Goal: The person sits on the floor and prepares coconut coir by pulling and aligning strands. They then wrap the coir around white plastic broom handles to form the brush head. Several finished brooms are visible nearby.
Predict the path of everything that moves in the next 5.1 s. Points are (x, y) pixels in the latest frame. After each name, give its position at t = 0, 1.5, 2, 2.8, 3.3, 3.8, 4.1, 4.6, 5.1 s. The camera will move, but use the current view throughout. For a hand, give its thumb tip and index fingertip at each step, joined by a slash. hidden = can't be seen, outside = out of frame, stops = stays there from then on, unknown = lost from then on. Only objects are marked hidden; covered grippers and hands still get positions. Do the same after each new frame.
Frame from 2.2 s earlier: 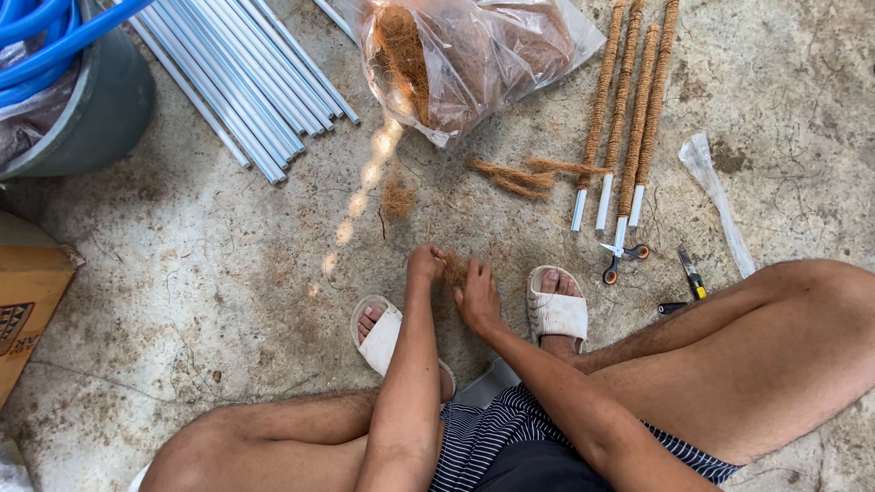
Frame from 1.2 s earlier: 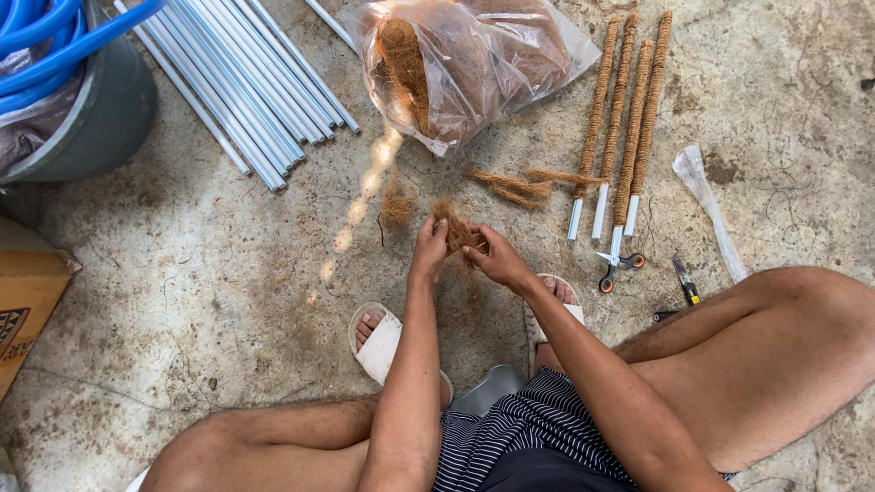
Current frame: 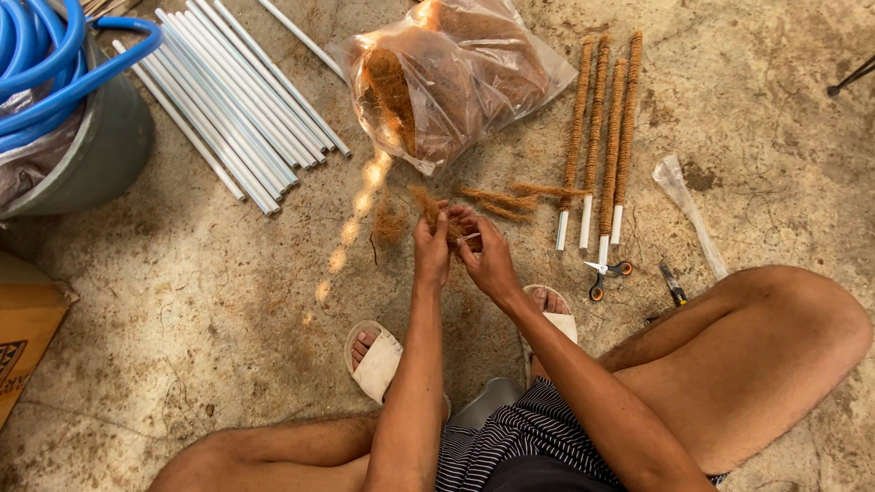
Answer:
coir tuft rolled into a strand: (443, 219) (436, 205) (457, 181) (490, 182) (493, 209) (484, 205) (478, 202) (468, 197) (467, 198)
left hand: (445, 208)/(450, 197) (422, 213)/(448, 172) (422, 216)/(468, 181) (489, 197)/(505, 182) (447, 198)/(456, 179) (410, 200)/(442, 157) (436, 202)/(460, 160) (438, 203)/(474, 169) (450, 201)/(487, 175)
right hand: (453, 252)/(454, 235) (467, 151)/(443, 127) (467, 159)/(461, 124) (515, 123)/(471, 126) (477, 151)/(454, 147) (450, 200)/(439, 159) (469, 169)/(464, 125) (460, 166)/(505, 103) (486, 156)/(480, 119)

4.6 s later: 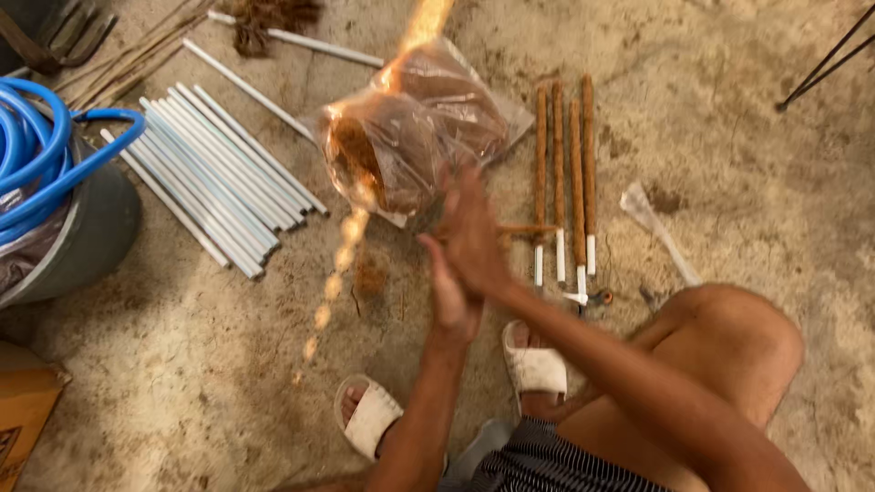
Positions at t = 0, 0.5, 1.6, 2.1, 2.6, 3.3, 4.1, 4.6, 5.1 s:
coir tuft rolled into a strand: (446, 232) (446, 232) hidden (461, 220) (442, 238) hidden hidden hidden hidden
left hand: (418, 241)/(451, 203) (430, 237)/(465, 207) (435, 236)/(426, 194) (424, 220)/(485, 194) (419, 237)/(460, 208) (422, 237)/(456, 210) (457, 234)/(457, 192) (421, 239)/(442, 206) (433, 245)/(464, 214)
right hand: (431, 206)/(468, 140) (456, 193)/(449, 156) (444, 226)/(429, 185) (472, 169)/(494, 122) (448, 199)/(450, 154) (437, 210)/(423, 177) (457, 209)/(476, 168) (438, 213)/(431, 171) (448, 222)/(451, 173)

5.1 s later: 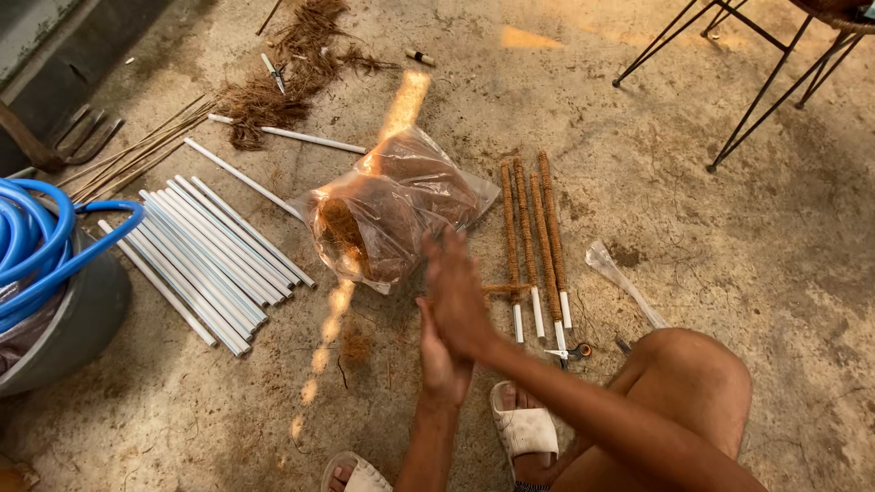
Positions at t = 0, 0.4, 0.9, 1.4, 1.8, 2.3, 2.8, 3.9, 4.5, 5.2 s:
coir tuft rolled into a strand: hidden (454, 326) (451, 277) (497, 304) (500, 305) (503, 306) stops
small coir tuft: (354, 347) (354, 347) (354, 347) (357, 334) (408, 298) (447, 287) (463, 256) (425, 285) (321, 322) (338, 313)
left hand: (416, 302)/(444, 274) (438, 315)/(445, 299) (386, 281)/(389, 268) (373, 352)/(371, 342) (400, 314)/(406, 314) (407, 309)/(414, 305) (360, 319)/(362, 311) (418, 280)/(425, 269) (317, 316)/(321, 308) (334, 304)/(341, 299)
right hand: (429, 280)/(430, 237) (447, 249)/(453, 228) (480, 287)/(476, 293) (499, 295)/(506, 281) (450, 299)/(450, 298) (456, 281)/(451, 283) (462, 259)/(456, 254) (448, 285)/(447, 284) (427, 352)/(416, 321) (439, 340)/(436, 339)

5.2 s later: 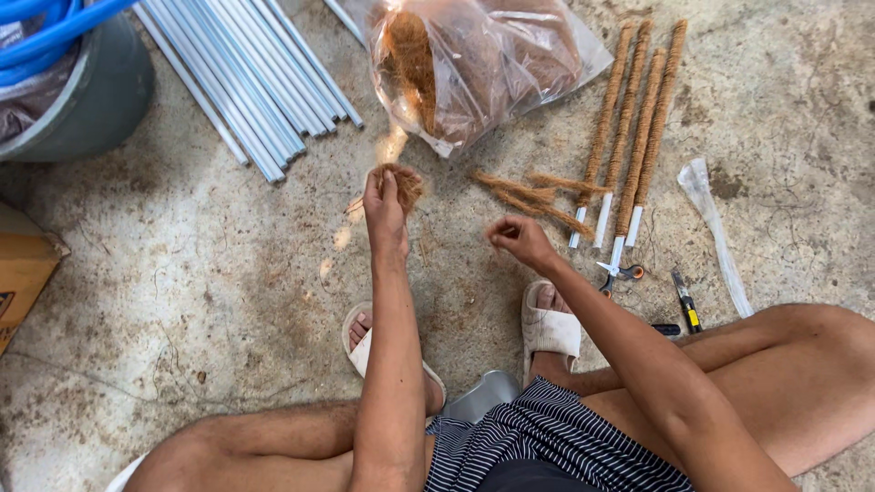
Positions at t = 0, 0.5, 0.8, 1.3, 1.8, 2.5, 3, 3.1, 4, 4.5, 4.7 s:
small coir tuft: (398, 186) (479, 182) (490, 189) (455, 187) (458, 188) (457, 189) (466, 194) (473, 196) (535, 214) hidden hidden
left hand: (389, 172)/(398, 168) (467, 181)/(475, 170) (474, 177)/(492, 167) (438, 167)/(460, 156) (424, 165)/(440, 157) (419, 165)/(435, 159) (453, 188)/(488, 142) (458, 185)/(496, 155) (510, 173)/(524, 151) (472, 178)/(490, 136) (481, 173)/(504, 130)
right hand: (492, 242)/(488, 239) (493, 174)/(491, 155) (492, 183)/(496, 167) (476, 215)/(479, 206) (479, 212)/(479, 209) (484, 213)/(481, 208) (500, 166)/(489, 119) (512, 142)/(509, 102) (562, 143)/(524, 107) (507, 131)/(523, 92) (512, 130)/(523, 95)

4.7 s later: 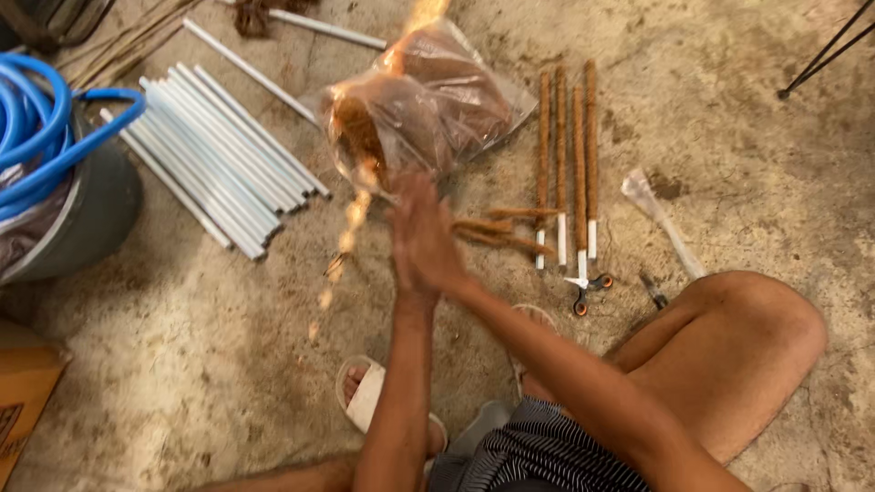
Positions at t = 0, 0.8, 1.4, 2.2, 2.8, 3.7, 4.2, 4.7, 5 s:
small coir tuft: hidden hidden hidden (453, 216) (461, 222) (470, 228) (481, 231) (491, 234) (491, 234)
large fluffy coir tuft: hidden hidden hidden hidden hidden hidden hidden (361, 96) (333, 90)
left hand: (403, 209)/(421, 171) (401, 219)/(434, 186) (384, 219)/(402, 172) (403, 226)/(451, 197) (416, 216)/(449, 189) (439, 222)/(434, 210) (414, 222)/(403, 213) (402, 219)/(393, 206) (363, 196)/(355, 186)
right hand: (427, 170)/(437, 141) (415, 186)/(445, 134) (432, 190)/(427, 149) (443, 167)/(478, 123) (449, 165)/(460, 130) (471, 234)/(471, 243) (381, 172)/(374, 153) (350, 105)/(350, 93) (341, 70)/(346, 67)

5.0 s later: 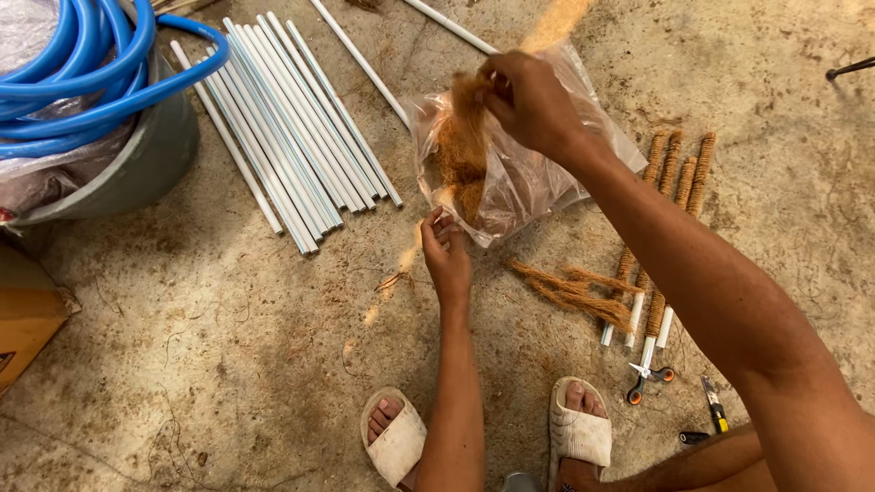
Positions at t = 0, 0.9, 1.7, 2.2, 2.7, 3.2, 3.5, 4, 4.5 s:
large fluffy coir tuft: (466, 112) (521, 298) (541, 306) (549, 299) (652, 262) (569, 286) (553, 294) (560, 290) (551, 291)
elongated wisp of coir: hidden hidden hidden outside (470, 394) outside stops
left hand: (455, 227)/(446, 212) (513, 293)/(503, 263) (524, 312)/(507, 279) (513, 312)/(512, 291) (404, 300)/(409, 291) (482, 286)/(480, 277) (546, 305)/(537, 298) (550, 310)/(554, 298) (554, 305)/(550, 285)
right hand: (484, 93)/(489, 91) (532, 335)/(532, 303) (567, 301)/(568, 301) (583, 285)/(577, 280) (675, 257)/(672, 249) (579, 293)/(581, 275) (572, 298)/(573, 287) (565, 300)/(566, 289) (552, 306)/(558, 293)

